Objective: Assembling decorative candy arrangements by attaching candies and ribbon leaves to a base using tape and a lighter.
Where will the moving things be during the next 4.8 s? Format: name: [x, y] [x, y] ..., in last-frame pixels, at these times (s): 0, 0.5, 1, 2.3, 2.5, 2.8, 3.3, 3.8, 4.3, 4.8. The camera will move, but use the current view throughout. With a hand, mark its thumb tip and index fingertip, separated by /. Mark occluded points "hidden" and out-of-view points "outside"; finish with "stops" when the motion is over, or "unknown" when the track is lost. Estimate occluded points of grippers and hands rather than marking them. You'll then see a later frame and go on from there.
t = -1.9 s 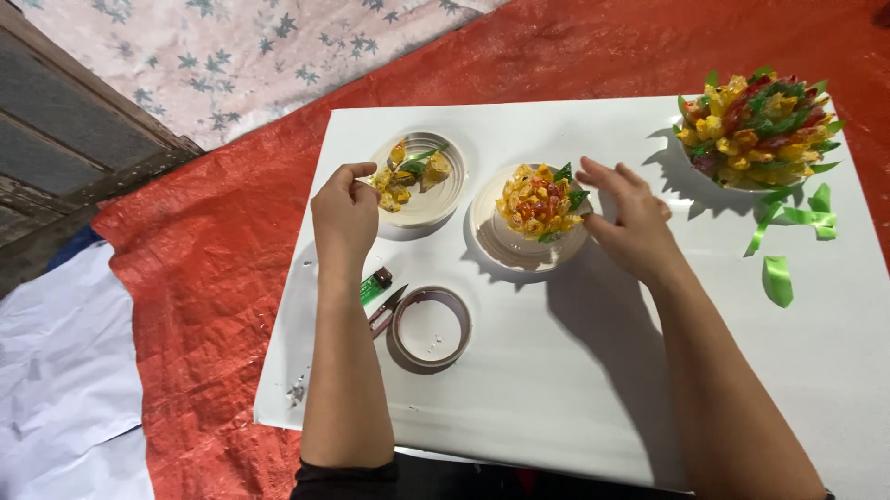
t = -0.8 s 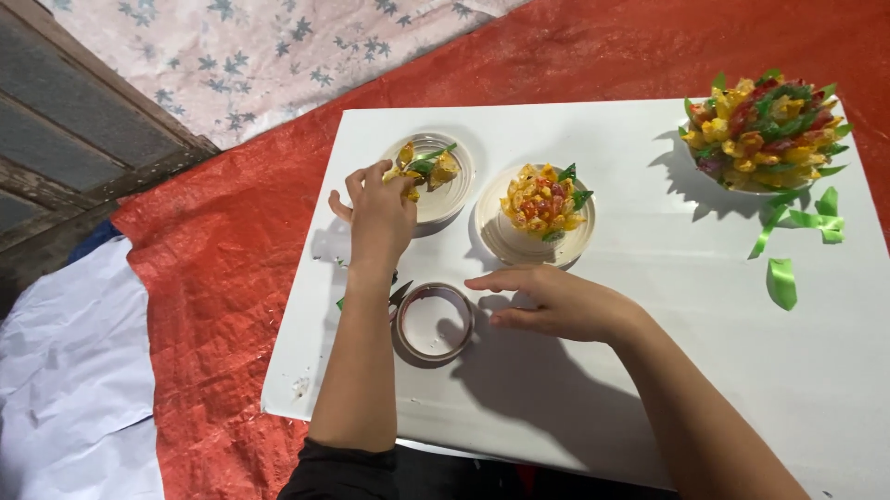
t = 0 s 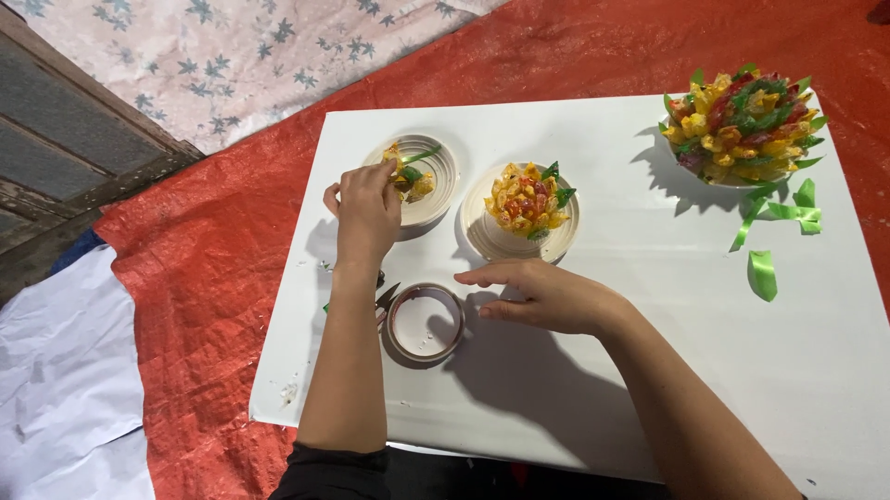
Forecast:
yellow wrapped candy: [421, 183] [421, 185] [445, 182] [520, 217] [519, 214] [517, 223] [516, 244] [516, 214] [503, 233] [516, 218]
left hand: [388, 189]/[396, 166] [422, 200]/[408, 198] [427, 189]/[431, 196] [518, 227]/[515, 185] [520, 227]/[519, 206] [504, 220]/[508, 209] [508, 222]/[516, 222] [491, 201]/[499, 183] [503, 229]/[500, 221] [483, 205]/[490, 192]
right hand: [476, 311]/[456, 281] [478, 310]/[456, 281] [490, 261]/[474, 248] [536, 215]/[538, 217] [536, 215]/[536, 212] [557, 197]/[525, 189] [517, 239]/[512, 186] [524, 234]/[526, 209] [512, 245]/[513, 228] [521, 230]/[528, 214]

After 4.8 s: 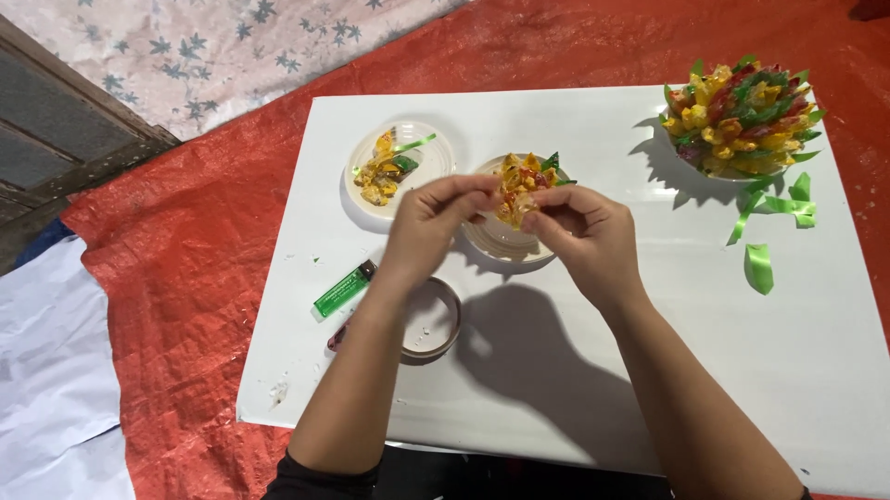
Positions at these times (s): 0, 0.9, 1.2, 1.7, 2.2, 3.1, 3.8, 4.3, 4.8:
yellow wrapped candy: [521, 208] hidden hidden [565, 235] hidden hidden hidden hidden hidden
roll of white double-sided tape: [427, 318] [446, 269] [510, 210] [508, 209] [533, 189] [566, 155] [567, 156] [572, 148] [553, 169]
pink thread snips: [341, 332] [341, 332] [341, 332] [341, 332] [341, 332] [341, 332] [378, 320] [577, 263] [539, 251]
left hand: [489, 194]/[496, 182] [438, 295]/[434, 288] [509, 206]/[514, 202] [508, 231]/[520, 222] [491, 221]/[500, 165] [476, 380]/[458, 321] [370, 329]/[359, 297] [517, 270]/[551, 251] [525, 262]/[542, 297]
right hand: [527, 221]/[534, 205] [556, 229]/[516, 192] [546, 224]/[523, 196] [525, 235]/[519, 229] [570, 213]/[570, 220] [604, 201]/[590, 218] [602, 197]/[593, 216] [603, 194]/[589, 208] [588, 216]/[570, 225]

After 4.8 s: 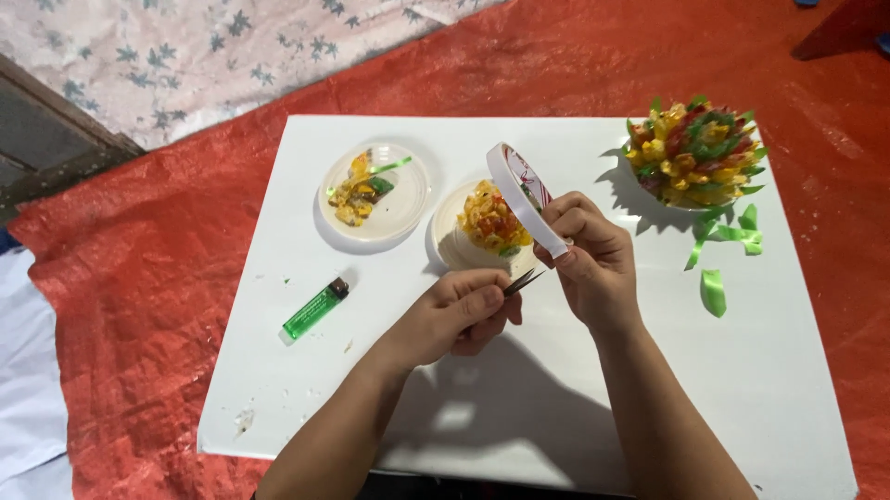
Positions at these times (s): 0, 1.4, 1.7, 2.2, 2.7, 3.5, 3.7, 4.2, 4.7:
yellow wrapped candy: hidden hidden hidden hidden [577, 233] [531, 266] hidden hidden hidden
roll of white double-sided tape: [527, 200] [498, 218] [499, 222] [505, 215] [579, 160] [499, 199] [488, 209] [454, 227] [388, 322]
pink thread snips: [513, 287] [499, 278] [502, 281] [507, 282] [436, 332] [331, 381] stops
left hand: [500, 289]/[516, 323] [505, 287]/[522, 307] [505, 287]/[523, 310] [505, 287]/[525, 303] [433, 355]/[419, 332] [458, 307]/[476, 298] [468, 320]/[467, 316] [385, 327]/[388, 317] [314, 299]/[321, 293]
right hand: [560, 246]/[543, 253] [533, 268]/[533, 268] [535, 270]/[534, 270] [552, 260]/[540, 263] [572, 244]/[557, 221] [485, 315]/[504, 261] [469, 323]/[497, 264] [466, 302]/[466, 285] [403, 355]/[400, 342]

